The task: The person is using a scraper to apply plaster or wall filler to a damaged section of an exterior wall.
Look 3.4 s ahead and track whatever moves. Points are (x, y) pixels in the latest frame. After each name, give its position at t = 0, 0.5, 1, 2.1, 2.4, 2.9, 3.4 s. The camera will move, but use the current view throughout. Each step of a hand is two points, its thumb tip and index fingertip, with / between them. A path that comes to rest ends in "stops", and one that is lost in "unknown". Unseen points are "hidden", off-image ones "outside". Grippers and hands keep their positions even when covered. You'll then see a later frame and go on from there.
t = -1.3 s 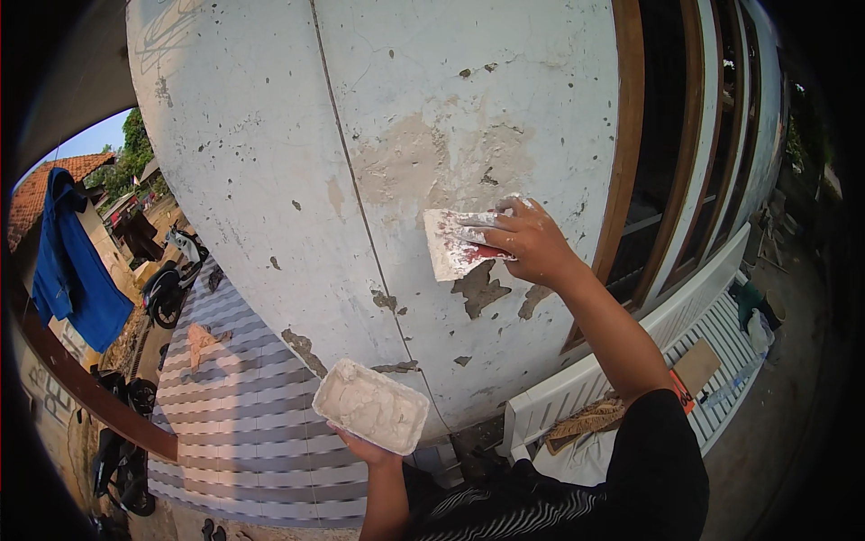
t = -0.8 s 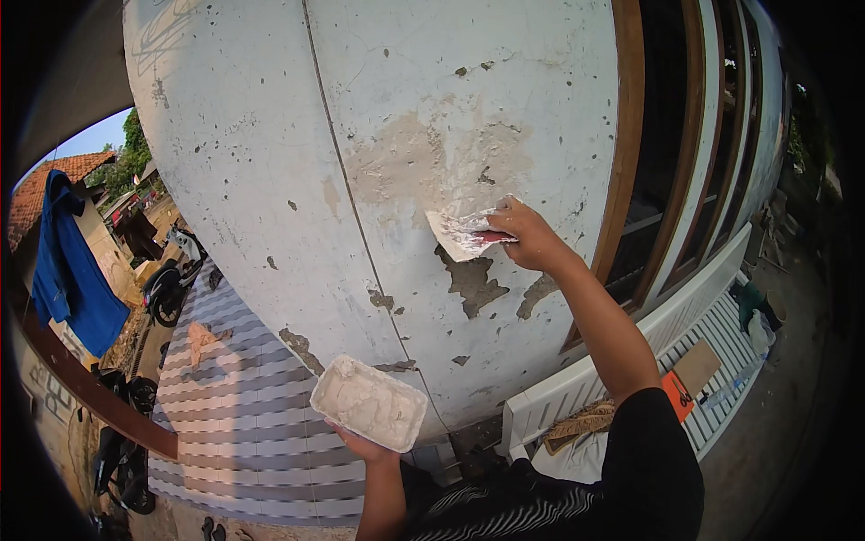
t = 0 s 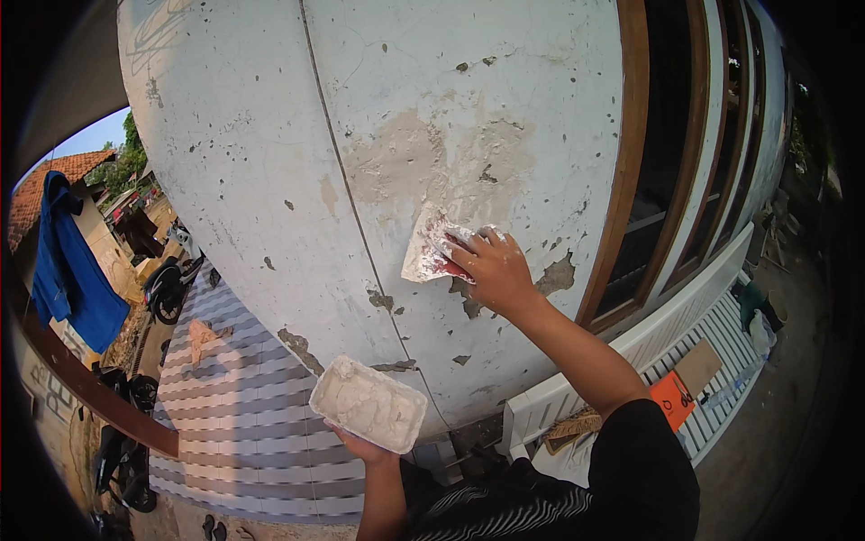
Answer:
plaster-covered scraper with red handle: (435, 248) (436, 234) (438, 221) (449, 277) (431, 237) (445, 288) (443, 287)
right hand: (472, 270)/(451, 249) (470, 258)/(454, 236) (475, 250)/(462, 228) (480, 295)/(469, 279) (458, 265)/(448, 245) (472, 310)/(461, 291) (474, 309)/(458, 287)

